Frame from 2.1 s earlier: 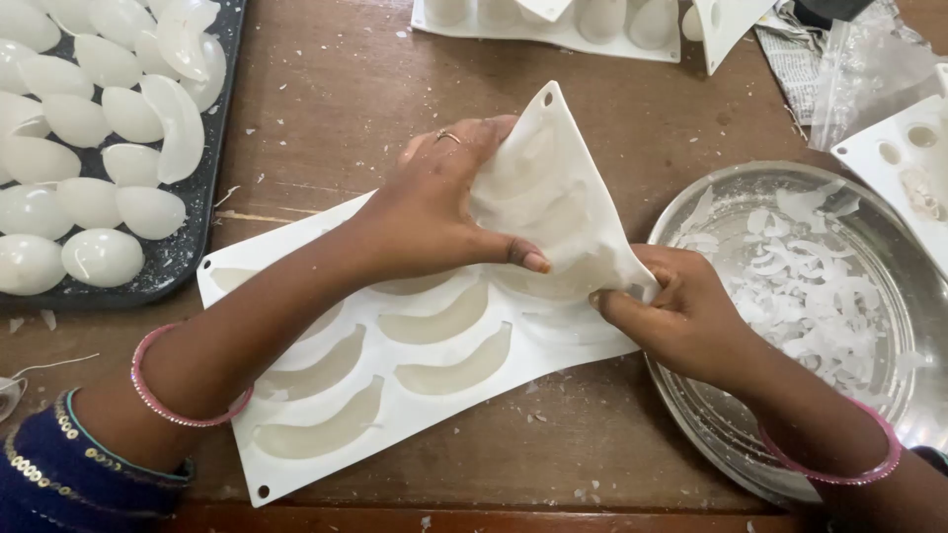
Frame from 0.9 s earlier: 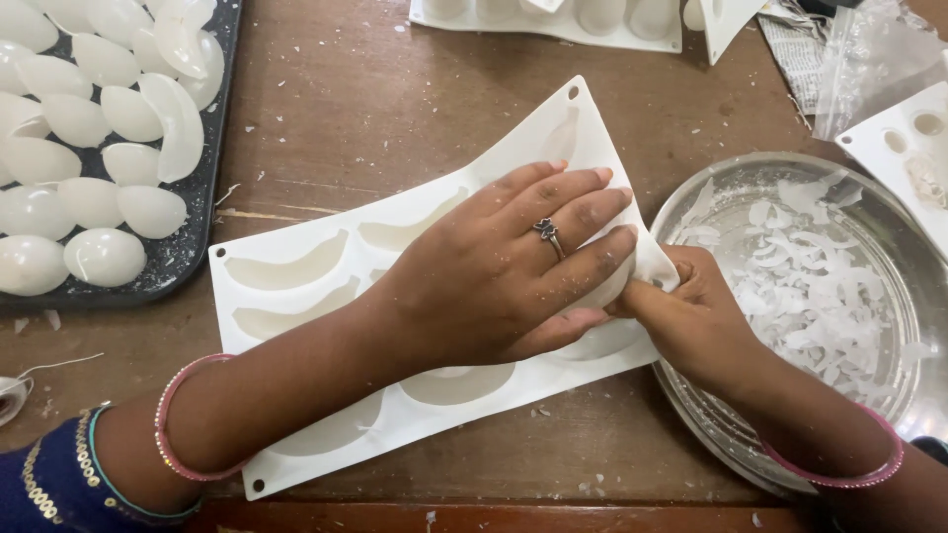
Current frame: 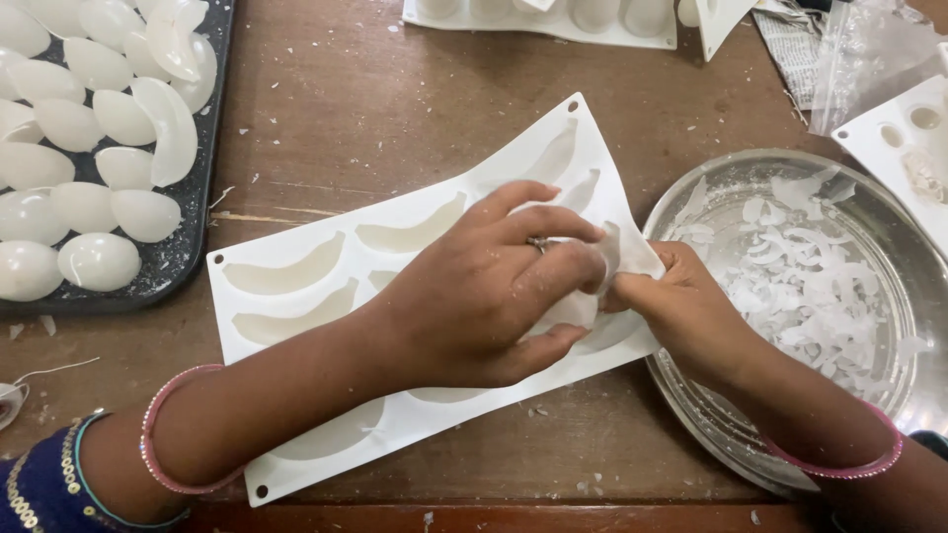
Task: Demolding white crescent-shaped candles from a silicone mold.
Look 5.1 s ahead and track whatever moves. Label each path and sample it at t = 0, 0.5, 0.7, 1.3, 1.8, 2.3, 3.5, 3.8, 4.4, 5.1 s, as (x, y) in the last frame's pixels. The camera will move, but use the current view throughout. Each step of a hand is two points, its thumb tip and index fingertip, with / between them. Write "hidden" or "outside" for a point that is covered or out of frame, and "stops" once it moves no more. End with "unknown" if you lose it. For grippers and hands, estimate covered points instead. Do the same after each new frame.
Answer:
white crescent candle: (578, 293) (564, 281) (553, 273) (538, 275) (538, 288) (509, 213) outside outside outside outside
white crescent candle: (173, 38) (173, 38) (173, 38) (173, 38) (173, 38) (173, 38) (173, 38) (173, 38) (173, 38) outside
left hand: (585, 334)/(595, 280) (577, 325)/(576, 258) (579, 318)/(576, 250) (537, 307)/(535, 262) (542, 315)/(564, 259) (532, 236)/(543, 196) outside outside outside (184, 9)/outside
right hand: (611, 288)/(587, 289) (620, 289)/(595, 287) (622, 286)/(597, 281) (623, 281)/(602, 274) (632, 284)/(595, 249) (620, 284)/(588, 259) (603, 275)/(583, 250) (600, 273)/(586, 249) (593, 278)/(576, 249) (589, 277)/(573, 241)

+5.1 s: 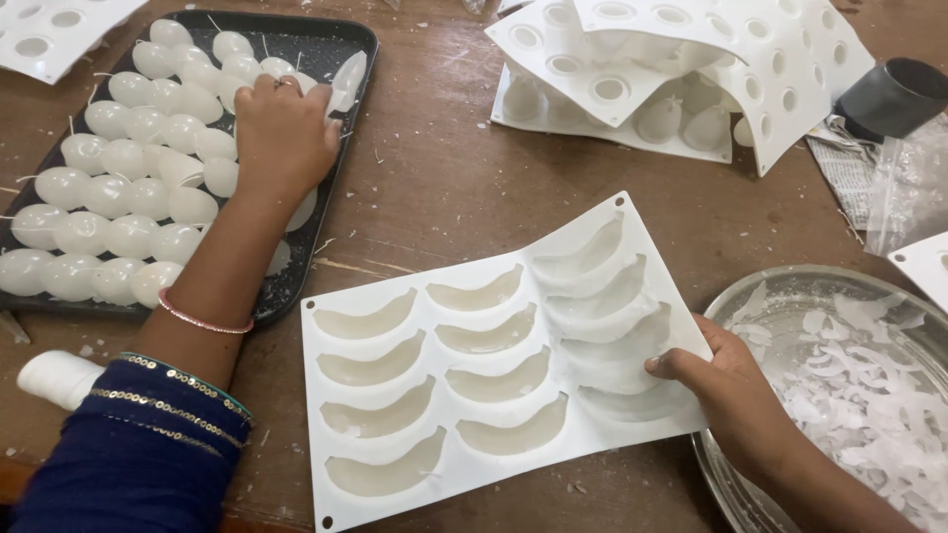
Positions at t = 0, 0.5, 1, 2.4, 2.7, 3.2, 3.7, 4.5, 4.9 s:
white crescent candle: (291, 86) (266, 55) (310, 94) (307, 33) (314, 38) (325, 46) hidden hidden hidden
left hand: (340, 121)/(319, 97) (258, 84)/(237, 73) (300, 117)/(283, 88) (313, 58)/(290, 53) (319, 66)/(303, 63) (321, 68)/(312, 42) (322, 51)/(287, 46) (360, 87)/(316, 83) (333, 58)/outside

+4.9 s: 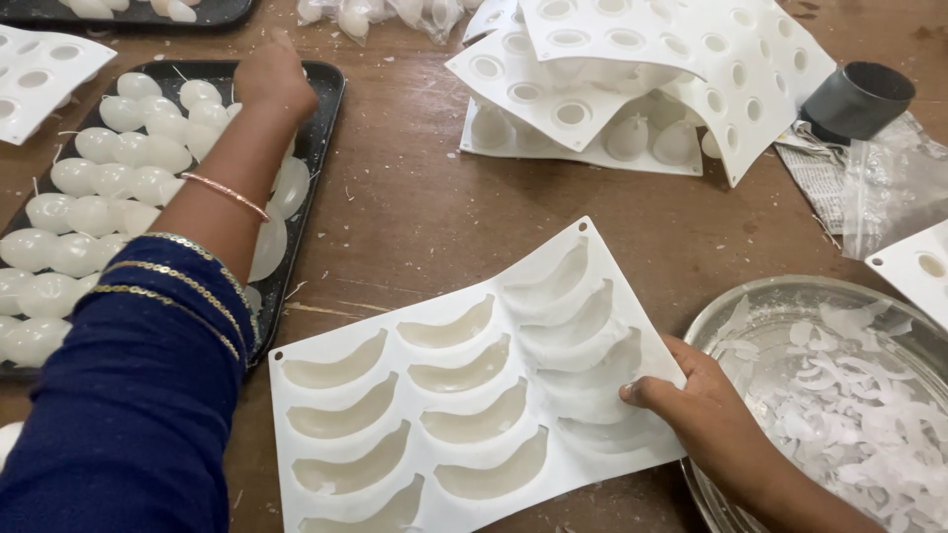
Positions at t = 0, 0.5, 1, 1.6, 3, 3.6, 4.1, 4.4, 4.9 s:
white silicone mold with banana-shaped cavities: (471, 388) (482, 387) (485, 386) (492, 376) (486, 379) (477, 383) (483, 399) (472, 405) (463, 409)
left hand: (304, 93)/(270, 38) (321, 96)/(303, 91) (306, 187)/(285, 169) (290, 231)/(240, 206) (308, 204)/(283, 176) (559, 291)/(547, 260) (444, 348)/(417, 292) outside/(429, 466) outside
right hand: (627, 386)/(614, 351) (635, 381)/(620, 346) (634, 379)/(624, 349) (638, 371)/(628, 344) (636, 374)/(617, 337) (638, 377)/(615, 350) (647, 375)/(656, 319) (636, 412)/(630, 361) (552, 514)/(542, 478)

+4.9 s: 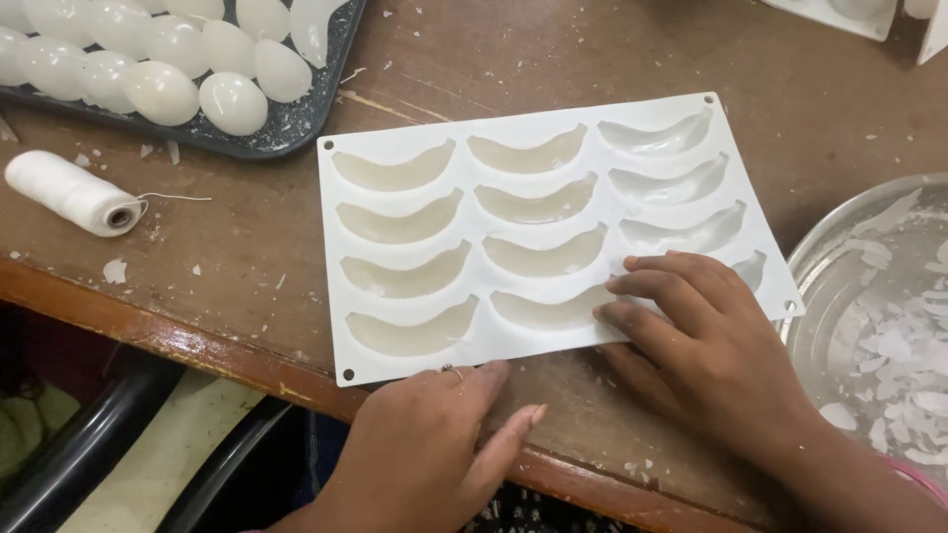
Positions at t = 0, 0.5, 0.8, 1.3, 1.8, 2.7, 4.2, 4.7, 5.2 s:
white silicone mold with banana-shaped cavities: (545, 230) (537, 184) (543, 174) (534, 189) (578, 175) (615, 165) (606, 176) (607, 179) (604, 165)
white crescent candle: (548, 311) (525, 250) (502, 229) (517, 250) (585, 230) (627, 201) (630, 202) (638, 201) (625, 204)
left hand: (528, 421)/(500, 389) (525, 302)/(476, 285) (481, 228)/(476, 244) (486, 220)/(495, 261) (549, 228)/(555, 279) (568, 197)/(589, 250) (592, 214)/(607, 219) (603, 215)/(609, 252) (590, 217)/(607, 267)
right hand: (613, 345)/(614, 309) (584, 310)/(574, 271) (530, 298)/(538, 270) (565, 395)/(549, 372) (620, 223)/(545, 276) (681, 191)/(617, 228) (665, 220)/(605, 254) (676, 218)/(631, 279) (593, 330)/(646, 387)

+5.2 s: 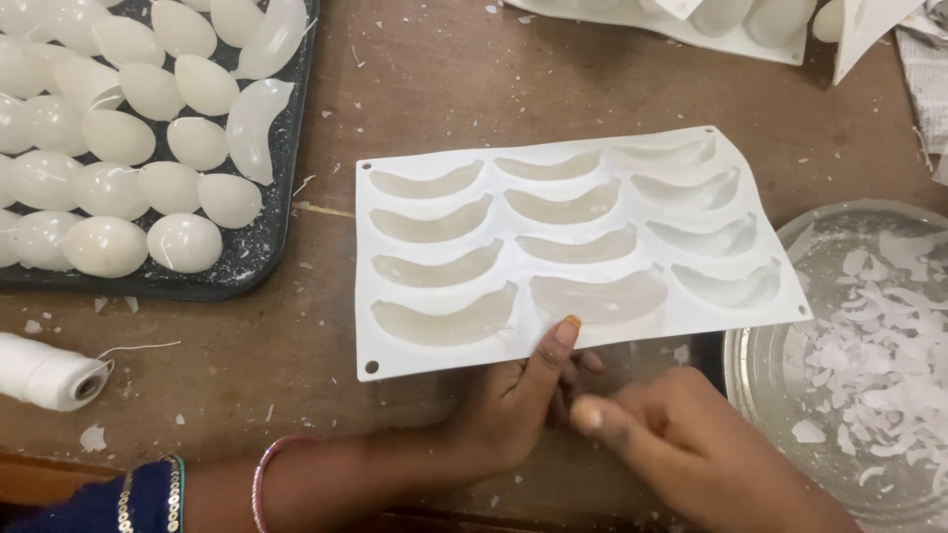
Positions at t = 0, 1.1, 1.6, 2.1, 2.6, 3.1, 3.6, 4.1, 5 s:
white crescent candle: (600, 296) (581, 332) (592, 331) (632, 310) (585, 311) (305, 4) outside outside outside
left hand: (571, 331)/(592, 367) (632, 470)/(629, 470) (623, 486)/(593, 470) (613, 419)/(588, 421) (607, 357)/(588, 280) (348, 27)/(311, 14) outside outside outside
right hand: (585, 420)/(645, 469) (620, 370)/(618, 334) (631, 361)/(620, 308) (648, 333)/(660, 287) (628, 342)/(616, 306) (605, 353)/(607, 313) (566, 368)/(573, 342) stops

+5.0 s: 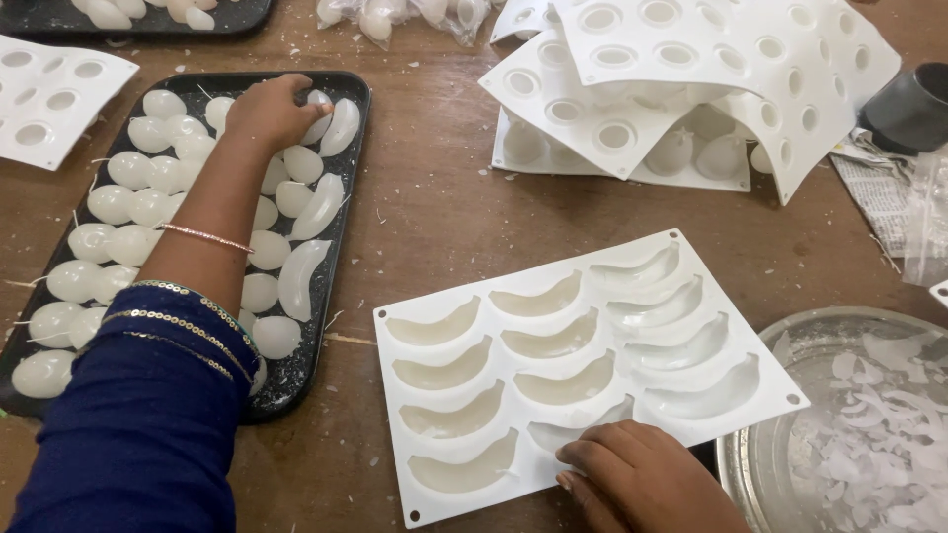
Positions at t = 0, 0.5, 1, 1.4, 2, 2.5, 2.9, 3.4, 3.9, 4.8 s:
white silicone mold with banana-shaped cavities: (563, 367) (563, 367) (563, 363) (581, 358) (580, 347) (588, 355) (584, 353) (590, 348) (584, 347) (576, 348)
white crescent candle: (315, 117) (310, 138) hidden hidden hidden hidden hidden hidden hidden hidden
white crescent candle: (464, 469) (464, 469) (464, 469) (502, 461) (512, 463) (525, 477) (526, 473) (534, 474) (540, 469) (548, 487)
left hand: (328, 109)/(306, 83) (396, 204)/(352, 236) (424, 446)/(411, 439) (461, 449)/(457, 452) (457, 447)/(485, 463) (481, 481)/(499, 488) (461, 475)/(503, 496) (467, 484)/(507, 486) (478, 487)/(516, 507) (501, 523)/(507, 486)
right hand: (568, 485)/(571, 459) (566, 479)/(564, 452) outside (541, 454)/(475, 503) (541, 465)/(518, 489) (574, 434)/(574, 508) (595, 422)/(550, 478) (589, 420)/(554, 453) (593, 422)/(569, 437) (615, 460)/(616, 450)

